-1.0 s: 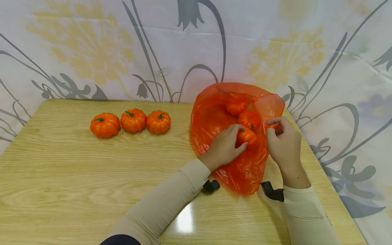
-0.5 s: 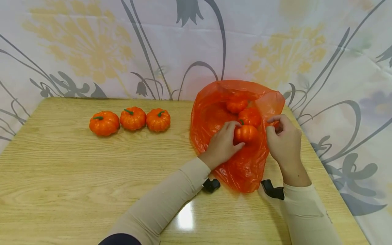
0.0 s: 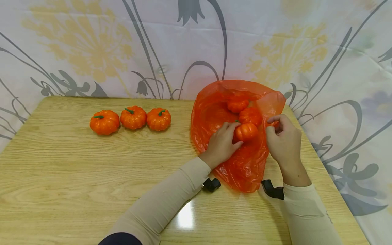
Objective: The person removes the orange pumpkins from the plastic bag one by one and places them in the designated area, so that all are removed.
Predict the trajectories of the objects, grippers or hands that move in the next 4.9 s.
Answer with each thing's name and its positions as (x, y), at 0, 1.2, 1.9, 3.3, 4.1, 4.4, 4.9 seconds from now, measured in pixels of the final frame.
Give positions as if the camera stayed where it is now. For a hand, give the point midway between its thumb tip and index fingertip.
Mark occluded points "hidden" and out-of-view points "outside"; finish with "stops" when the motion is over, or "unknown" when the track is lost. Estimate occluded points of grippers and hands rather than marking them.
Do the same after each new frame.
small orange pumpkin: (246, 133) (207, 139) (156, 142) (143, 141) (143, 139) (143, 138) (143, 135)
left hand: (243, 133) (203, 142) (152, 146) (144, 149) (145, 145) (144, 144) (144, 141)
right hand: (272, 124) (267, 126) (265, 126) (263, 127) stops

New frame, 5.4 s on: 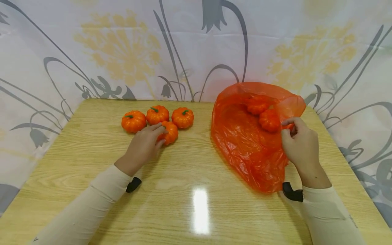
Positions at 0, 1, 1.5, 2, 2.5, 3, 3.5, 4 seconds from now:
left hand: (168, 137) (203, 138) (252, 137) (267, 125) (277, 116) (277, 117) (277, 119) (273, 126)
right hand: (286, 126) (287, 126) (290, 125) (295, 124) (303, 122) (304, 121) (302, 121) (300, 122)

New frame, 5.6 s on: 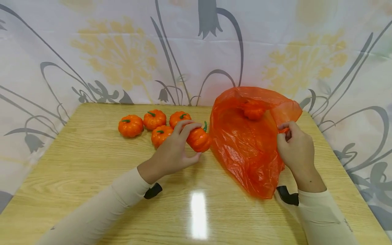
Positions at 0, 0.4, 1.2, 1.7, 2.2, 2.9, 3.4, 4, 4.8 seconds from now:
small orange pumpkin: (199, 139) (182, 141) (136, 142) (130, 144) (131, 143) (135, 142) stops
left hand: (202, 139) (184, 141) (137, 144) (133, 145) (133, 144) (135, 143) (130, 142) (174, 140) (259, 116)
right hand: (283, 130) (281, 131) (280, 132) (280, 132) (280, 132) (279, 131) (296, 107) (273, 99) (277, 84)

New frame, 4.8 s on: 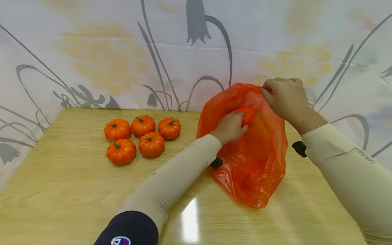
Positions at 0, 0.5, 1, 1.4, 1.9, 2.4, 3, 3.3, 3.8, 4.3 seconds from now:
small orange pumpkin: (246, 115) (248, 115) (246, 118) (250, 118) (253, 124) (235, 128) (182, 128) (151, 132) (105, 136) (86, 143)
red plastic bag: (246, 144) (247, 146) (245, 148) (245, 148) (245, 150) (245, 151) (242, 152) stops
left hand: (247, 122) (255, 114) (249, 117) (253, 119) (258, 121) (239, 126) (187, 127) (157, 131) (110, 134) (88, 140)
right hand: (264, 92) (272, 91) (271, 91) (272, 92) (272, 94) (269, 97) (268, 104) (266, 108) (267, 112) (269, 113)

